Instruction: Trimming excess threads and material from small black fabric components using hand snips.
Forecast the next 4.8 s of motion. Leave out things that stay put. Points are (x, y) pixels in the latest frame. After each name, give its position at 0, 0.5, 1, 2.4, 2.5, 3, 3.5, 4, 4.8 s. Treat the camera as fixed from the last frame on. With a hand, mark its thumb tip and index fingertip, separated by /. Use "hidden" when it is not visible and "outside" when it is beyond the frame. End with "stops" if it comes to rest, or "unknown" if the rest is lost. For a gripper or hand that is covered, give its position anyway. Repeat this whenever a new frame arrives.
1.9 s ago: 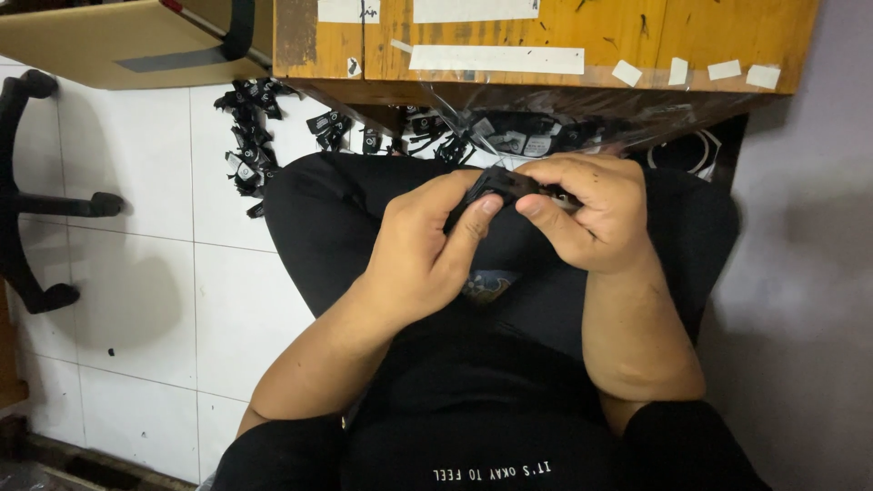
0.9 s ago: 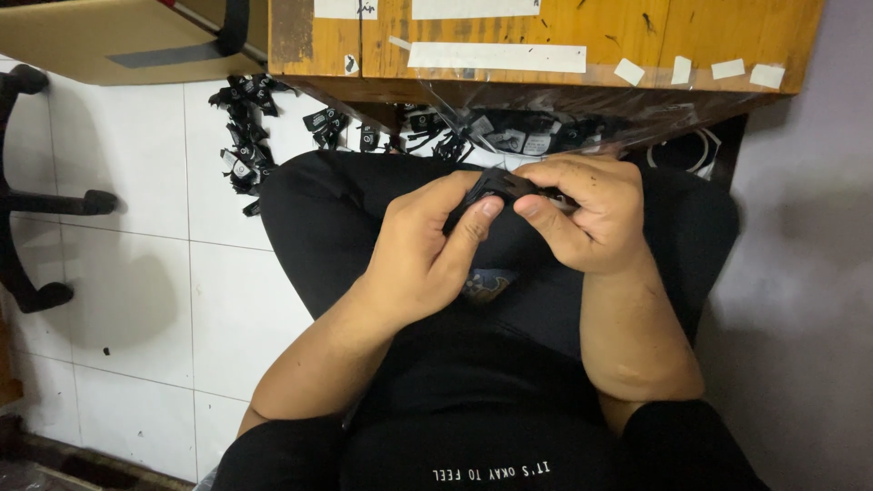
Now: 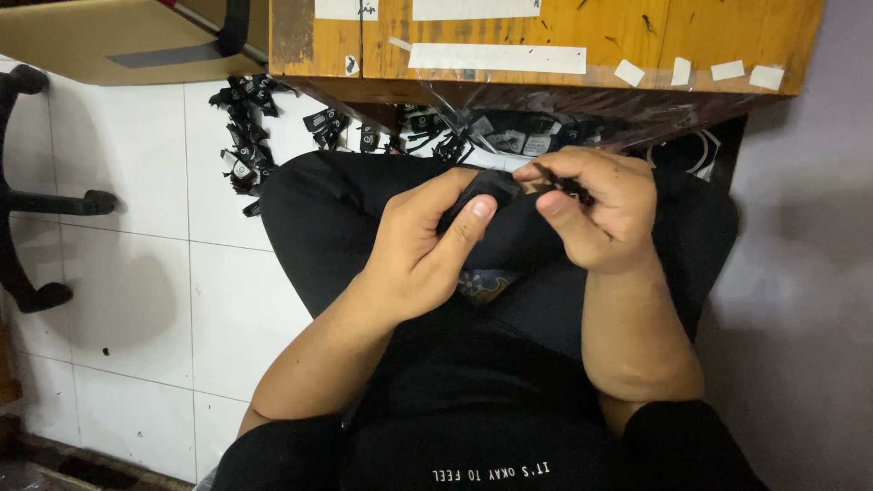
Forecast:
black fabric piece with white print: (480, 191) (480, 198) (478, 198) (479, 194) (479, 195) (489, 211) (482, 194) (466, 190) (466, 195)
dark metal thread snips: (563, 185) (550, 196) (547, 195) (549, 185) (548, 185) (549, 190) (569, 182) (552, 198) (541, 201)
left hand: (481, 189)/(499, 212) (497, 202)/(523, 178) (493, 196)/(523, 177) (497, 192)/(518, 182) (499, 196)/(520, 182) (507, 218)/(524, 208) (493, 191)/(512, 192) (482, 186)/(506, 183) (488, 194)/(513, 187)
right hand: (533, 193)/(521, 172) (515, 205)/(512, 185) (513, 200)/(510, 183) (510, 190)/(511, 178) (508, 192)/(513, 179) (509, 198)/(511, 189) (552, 181)/(522, 173) (529, 196)/(510, 192) (524, 201)/(519, 189)

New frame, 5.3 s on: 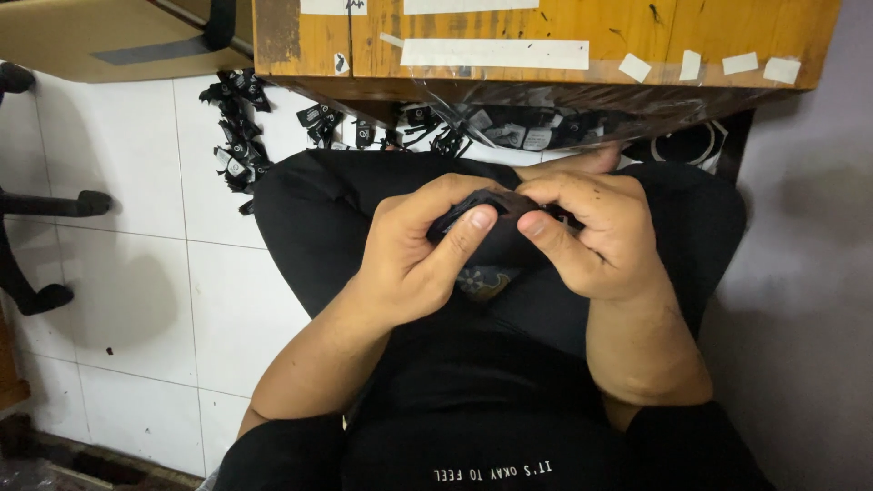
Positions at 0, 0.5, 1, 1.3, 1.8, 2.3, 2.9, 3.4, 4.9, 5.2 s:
black fabric piece with white print: (461, 207) (461, 208) (475, 214) (478, 219) (477, 217) (472, 218) (484, 226) (481, 231) (486, 241) (473, 215)
dark metal thread snips: (540, 207) (542, 208) (546, 212) (546, 216) (544, 216) (546, 213) (549, 218) (550, 220) (551, 225) (562, 211)
left hand: (485, 201)/(513, 197) (484, 202)/(513, 197) (495, 214)/(519, 206) (497, 216)/(525, 211) (495, 216)/(523, 215) (493, 215)/(517, 214) (504, 222)/(529, 225) (498, 229)/(524, 236) (503, 236)/(519, 260) (481, 215)/(511, 210)
right hand: (521, 209)/(513, 205) (527, 205)/(516, 209) (526, 213)/(514, 206) (522, 217)/(520, 202) (519, 212)/(514, 207) (521, 219)/(523, 213) (517, 219)/(519, 203) (527, 213)/(526, 222) (527, 220)/(527, 231) (543, 208)/(528, 214)

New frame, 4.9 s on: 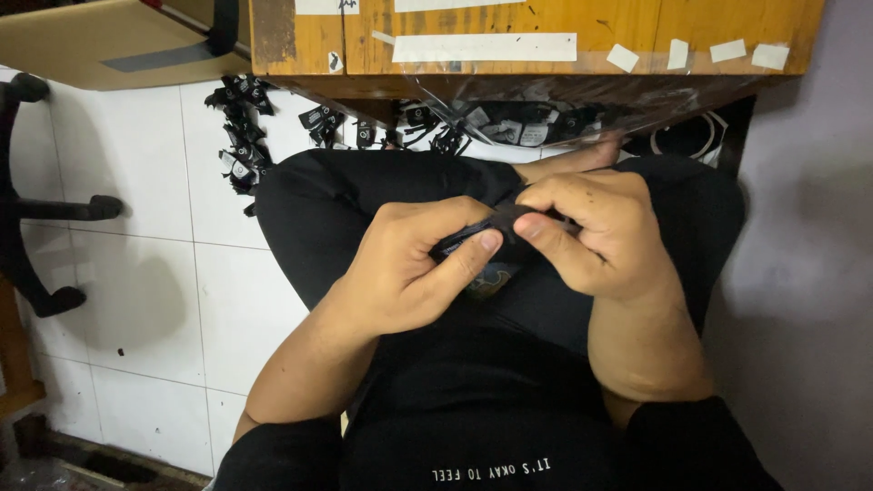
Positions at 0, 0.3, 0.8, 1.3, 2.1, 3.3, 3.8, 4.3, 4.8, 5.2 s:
black fabric piece with white print: (473, 230) (460, 205) (465, 207) (486, 216) (446, 196) stops
dark metal thread snips: (539, 215) (548, 200) (563, 199) (575, 202) (547, 196) (531, 206) (541, 197) (529, 208) stops
left hand: (490, 225)/(506, 249) (467, 205)/(497, 199) (476, 209)/(499, 189) (497, 228)/(494, 184) (452, 197)/(459, 184) (460, 197)/(475, 187) (454, 192)/(470, 185) (447, 190)/(464, 187) (457, 192)/(470, 194) (454, 194)/(471, 191)
right hand: (515, 210)/(517, 222) (528, 196)/(516, 204) (525, 198)/(526, 186) (523, 205)/(527, 207) (519, 201)/(506, 184) (508, 206)/(495, 207) (527, 196)/(509, 208) (501, 206)/(498, 205) stops

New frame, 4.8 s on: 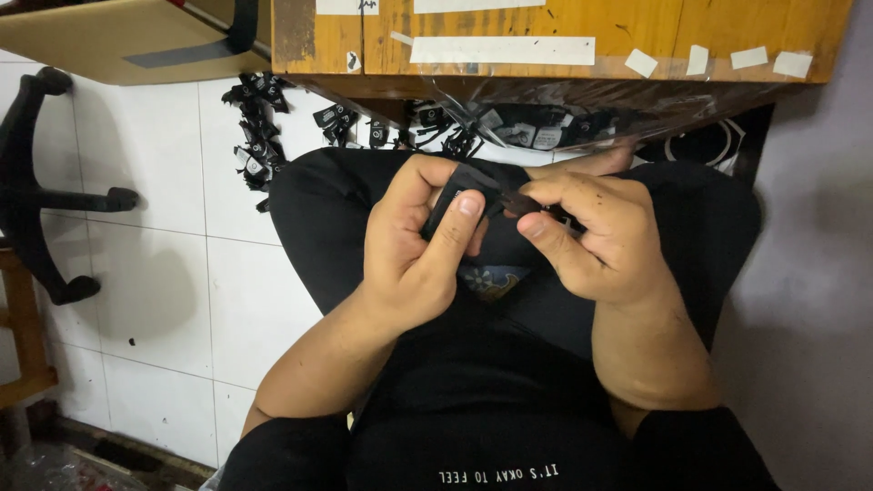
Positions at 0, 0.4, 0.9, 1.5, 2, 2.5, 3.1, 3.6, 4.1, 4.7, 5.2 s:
black fabric piece with white print: (461, 194) (460, 195) (467, 198) (463, 197) (466, 201) (464, 205) (462, 203) (488, 198) (504, 142) (651, 105) hidden
dark metal thread snips: (543, 209) (545, 211) (546, 212) (545, 212) (546, 214) (545, 216) (550, 215) (549, 191) (592, 154) (732, 119) (613, 122)
left hand: (472, 190)/(485, 192) (470, 192)/(487, 190) (476, 198)/(493, 195) (471, 196)/(488, 194) (475, 202)/(492, 203) (474, 204)/(496, 205) (470, 203)/(491, 204) (497, 211)/(495, 211) (465, 175)/(457, 137) (509, 155)/(507, 119) (502, 159)/(504, 151)
right hand: (513, 206)/(513, 201) (517, 205)/(514, 205) (517, 207)/(518, 206) (520, 209)/(516, 208) (520, 214)/(516, 209) (520, 212)/(516, 212) (530, 210)/(521, 206) (494, 199)/(509, 188) (549, 137)/(560, 133) (699, 120)/(707, 126) (565, 110)/(577, 91)

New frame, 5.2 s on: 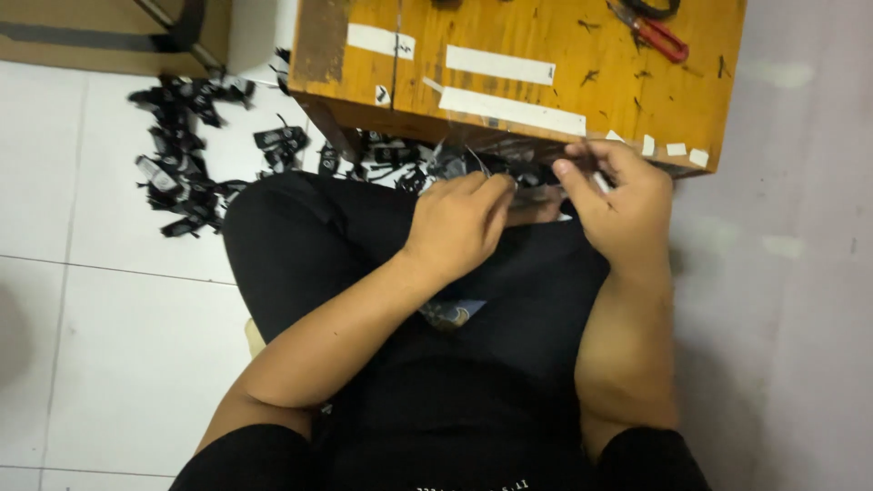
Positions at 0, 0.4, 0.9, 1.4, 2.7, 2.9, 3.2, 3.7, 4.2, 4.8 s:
dark metal thread snips: (600, 177) (640, 172) (624, 197) (622, 193) (558, 205) (557, 207) (561, 203) (558, 207) (577, 220) (578, 215)
black fabric piece with white print: hidden hidden outside outside (494, 199) (503, 207) (505, 207) (503, 210) (519, 215) (521, 212)
left hand: (507, 198)/(506, 191) (436, 44)/(440, 27) outside outside (503, 215)/(525, 155) (515, 218)/(538, 206) (511, 216)/(531, 166) (509, 221)/(528, 158) (524, 224)/(534, 201) (523, 221)/(532, 220)
right hand: (563, 163)/(573, 150) (616, 152)/(656, 104) (601, 176)/(616, 148) (598, 176)/(611, 148) (510, 203)/(531, 167) (513, 205)/(524, 180) (512, 202)/(524, 189) (510, 207)/(522, 197) (524, 211)/(536, 202) (532, 214)/(538, 193)

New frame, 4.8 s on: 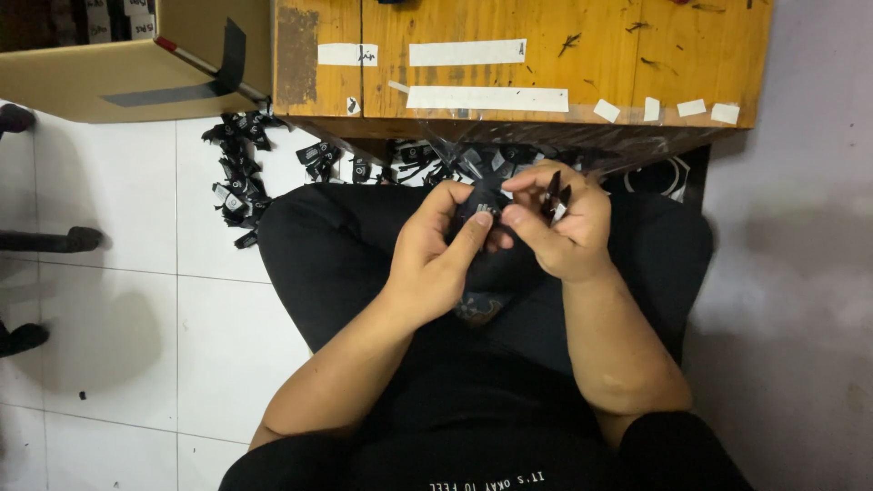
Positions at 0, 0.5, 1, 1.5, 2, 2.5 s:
dark metal thread snips: (555, 200) (561, 213) (565, 226) (561, 215) (569, 227) (570, 238)
right hand: (504, 205)/(509, 182) (496, 214)/(506, 201) (506, 224)/(514, 217) (491, 232)/(508, 202) (505, 223)/(513, 215) (499, 229)/(508, 228)

